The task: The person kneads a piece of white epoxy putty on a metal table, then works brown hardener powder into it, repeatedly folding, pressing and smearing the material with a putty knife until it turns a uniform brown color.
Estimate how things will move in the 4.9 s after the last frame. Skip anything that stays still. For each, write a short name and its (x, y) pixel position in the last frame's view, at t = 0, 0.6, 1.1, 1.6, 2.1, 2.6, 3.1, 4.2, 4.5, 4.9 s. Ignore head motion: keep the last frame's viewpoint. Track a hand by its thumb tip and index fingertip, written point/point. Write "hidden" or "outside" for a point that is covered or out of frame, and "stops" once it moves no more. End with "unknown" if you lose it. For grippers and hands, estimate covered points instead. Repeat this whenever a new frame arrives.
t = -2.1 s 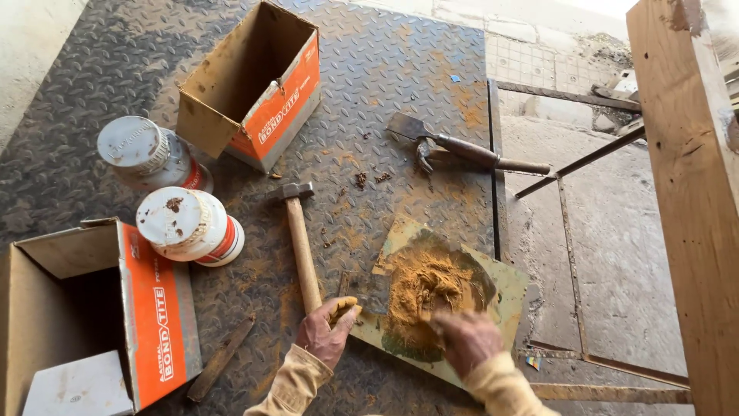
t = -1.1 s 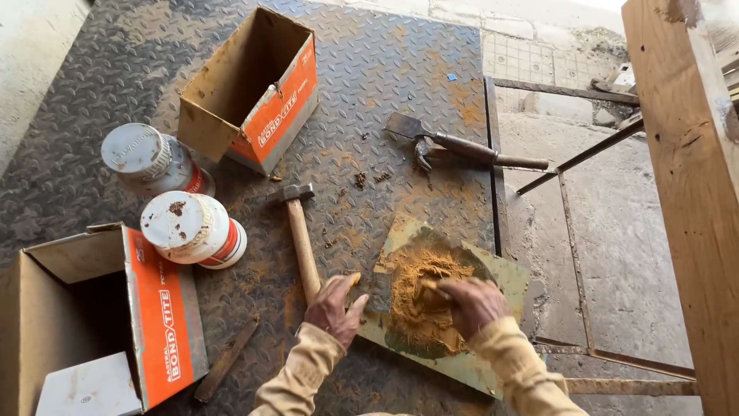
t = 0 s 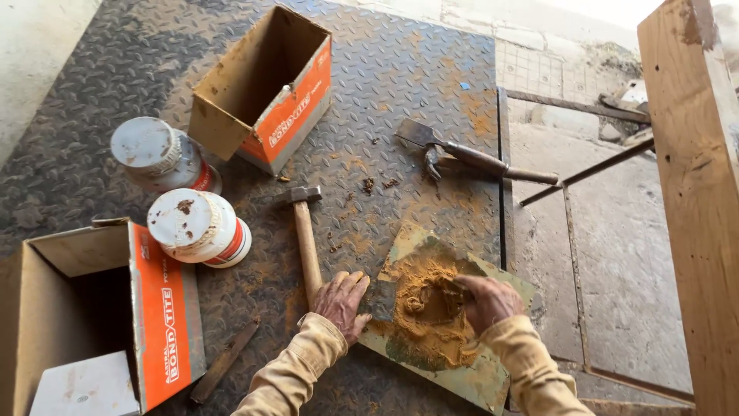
dark stained flat metal scraper: (379, 299) (376, 297) (364, 288) (356, 303) (356, 301) (344, 305) (353, 299) (349, 295) (343, 289) (342, 283)
putty-coated metal scraper: (455, 290) (440, 285) (430, 305) (426, 304) (469, 300) (473, 290) (454, 291) (459, 267) (478, 290) (487, 318)
brown epoxy putty mixture: (432, 304) (431, 301) (437, 288) (431, 291) (433, 303) (438, 296) (429, 299) (442, 298) stops
left hand: (366, 316)/(363, 275) (364, 311)/(361, 272) (354, 288)/(352, 285) (345, 290)/(333, 280) (349, 293)/(342, 293) (341, 294)/(339, 297) (347, 290)/(338, 298) stops
right hand: (465, 289)/(457, 280) (438, 290)/(433, 288) (443, 317)/(436, 301) (444, 321)/(414, 296) (472, 304)/(464, 292) (479, 297)/(477, 305) (452, 288)/(447, 289) (478, 277)/(461, 260) (500, 296)/(478, 283) (502, 326)/(493, 323)

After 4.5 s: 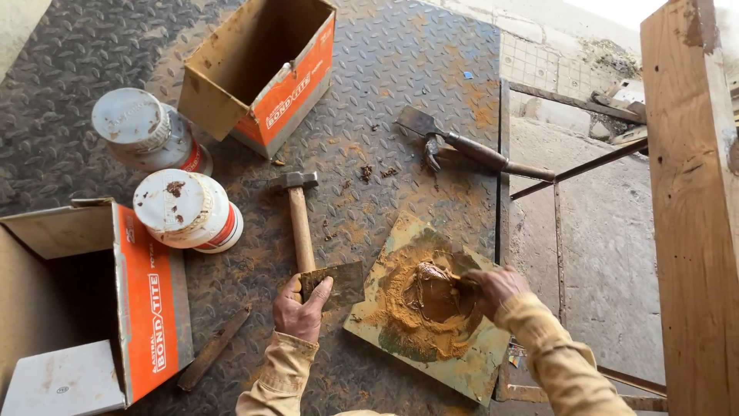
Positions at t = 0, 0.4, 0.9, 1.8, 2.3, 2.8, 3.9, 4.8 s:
dark stained flat metal scraper: (335, 284) (338, 282) (347, 283) (337, 283) (339, 283) (337, 285) (320, 289) (313, 298)
putty-coated metal scraper: (464, 284) (472, 312) (474, 345) (444, 301) (429, 298) (441, 297) (384, 315) (447, 312)
brown epoxy putty mixture: (432, 294) (430, 290) (437, 297) (423, 288) (420, 285) (423, 290) (431, 284) (420, 291)
left hand: (327, 279)/(324, 283) (330, 277)/(326, 286) (339, 278)/(333, 287) (331, 278)/(327, 284) (333, 277)/(329, 285) (330, 277)/(328, 280) (313, 284)/(311, 286) (306, 292)/(305, 293)
right hand: (486, 292)/(465, 277) (486, 321)/(477, 318) (467, 350)/(467, 356) (445, 291)/(457, 300) (440, 303)/(436, 288) (461, 305)/(442, 291) (395, 324)/(377, 321) (456, 315)/(430, 312)

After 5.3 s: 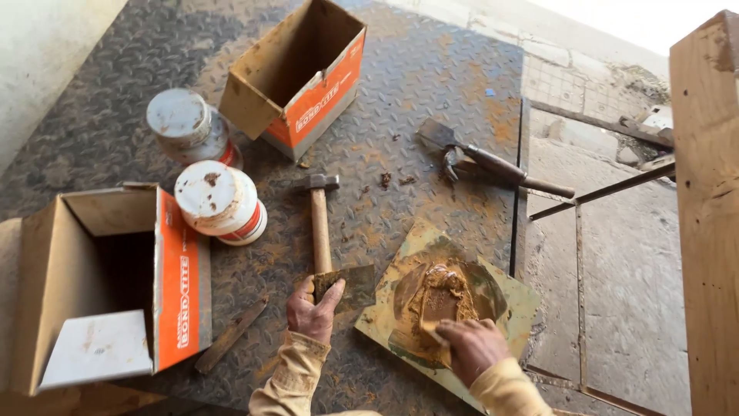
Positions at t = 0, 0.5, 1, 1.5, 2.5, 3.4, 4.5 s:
dark stained flat metal scraper: (346, 288) (345, 285) (350, 282) (354, 277) (365, 283) (357, 283) (351, 279)
putty-coated metal scraper: (435, 332) (441, 310) (444, 313) (485, 316) (455, 391) (462, 319) (433, 312)
left hand: (340, 280)/(336, 284) (338, 276)/(335, 280) (345, 275)/(341, 282) (348, 273)/(344, 280) (360, 275)/(354, 279) (351, 277)/(347, 282) (345, 273)/(341, 280)
right hand: (446, 333)/(437, 322) (465, 325)/(438, 309) (457, 326)/(444, 317) (485, 319)/(479, 315) (458, 389)/(450, 388) (463, 312)/(456, 312) (446, 321)/(434, 308)

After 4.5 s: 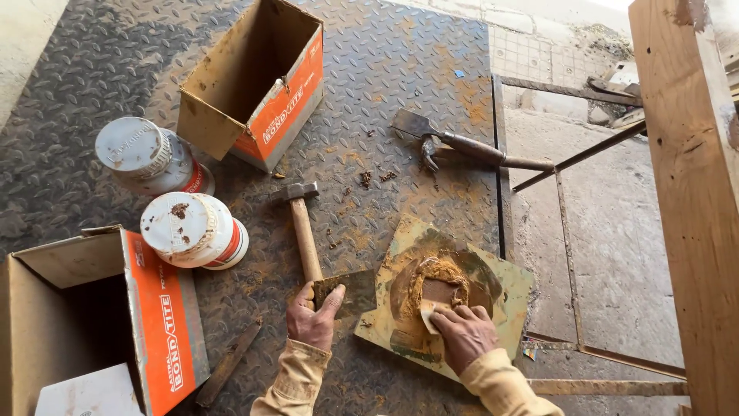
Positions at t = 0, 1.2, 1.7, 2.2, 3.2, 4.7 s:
putty-coated metal scraper: (433, 314) (437, 301) (431, 317) (419, 315) (466, 277) (469, 302)
right hand: (446, 322)/(433, 310) (433, 304)/(429, 300) (438, 325)/(433, 310) (437, 325)/(424, 310) (469, 302)/(466, 277) (466, 306)/(461, 304)

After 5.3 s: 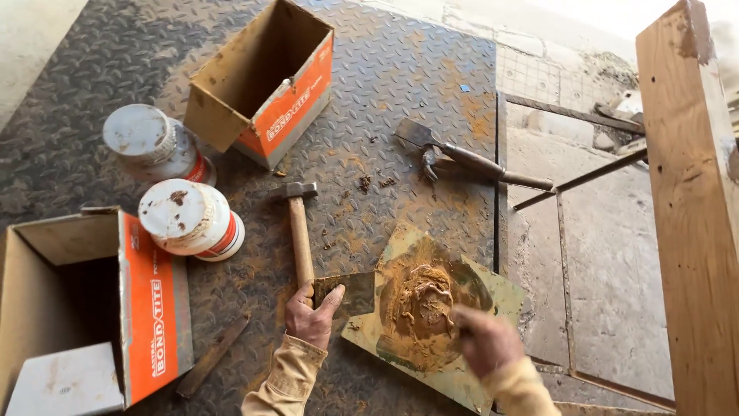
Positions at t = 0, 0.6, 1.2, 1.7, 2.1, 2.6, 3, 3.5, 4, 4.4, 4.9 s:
dark stained flat metal scraper: (346, 295) (337, 291) (342, 292) (330, 298) (325, 300) (331, 299) (337, 301) (344, 296) (344, 293) (337, 294) (336, 294)
putty-coated metal scraper: (457, 324) (440, 267) (408, 275) (398, 321) (435, 301) (425, 295) (437, 291) (438, 292) (452, 293) (442, 275) (421, 329)
brown epoxy putty mixture: (425, 303) (428, 305) (413, 313) (422, 294) (434, 292) (423, 292) (421, 310) (422, 304) (429, 305) (426, 308) (437, 306)
left hand: (339, 289)/(334, 294) (331, 284)/(328, 291) (336, 284)/(332, 289) (323, 291)/(320, 297) (317, 295)/(316, 298) (324, 294)/(322, 299) (329, 295)/(326, 301) (337, 289)/(329, 298) (338, 288)/(334, 292) (331, 288)/(328, 295) (330, 287)/(326, 294)
right hand: (460, 328)/(448, 318) (450, 273)/(444, 261) (421, 285)/(407, 278) (401, 325)/(392, 323) (431, 345)/(412, 352) (431, 317)/(425, 311) (439, 308)/(423, 290) (446, 313)/(430, 295) (462, 295)/(449, 287) (437, 278)/(434, 274) (433, 324)/(420, 327)

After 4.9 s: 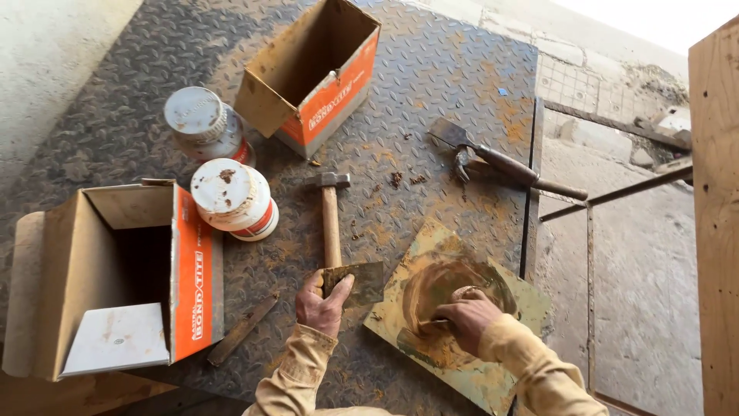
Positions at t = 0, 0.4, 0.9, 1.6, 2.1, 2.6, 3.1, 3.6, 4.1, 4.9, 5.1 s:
dark stained flat metal scraper: (354, 283) (357, 281) (351, 286) (368, 284) (368, 280) (362, 274) (356, 282) (385, 298) (436, 334) (448, 324) (452, 319)
putty-coated metal scraper: (436, 322) (428, 307) (451, 274) (468, 324) (453, 307) (440, 303) (438, 303) (460, 306) (457, 309) (457, 324) (456, 322)
brown epoxy putty mixture: (453, 300) (445, 290) (441, 300) (443, 298) (439, 287) (445, 277) (449, 286) (439, 296) (444, 299) stops
left hand: (349, 276)/(345, 283) (351, 275)/(346, 282) (346, 280)/(342, 285) (364, 275)/(356, 281) (362, 272)/(355, 273) (357, 269)/(351, 277) (349, 275)/(346, 274) (380, 301)/(383, 292) (427, 350)/(437, 331) (430, 326)/(444, 317) (432, 322)/(447, 311)
right hand: (449, 318)/(435, 320) (441, 313)/(428, 296) (470, 295)/(450, 268) (471, 329)/(468, 332) (451, 304)/(449, 306) (443, 322)/(444, 301) (444, 319)/(440, 297) (470, 311)/(466, 302) (462, 312)/(456, 309) (462, 318)/(456, 311) (463, 318)/(457, 309)

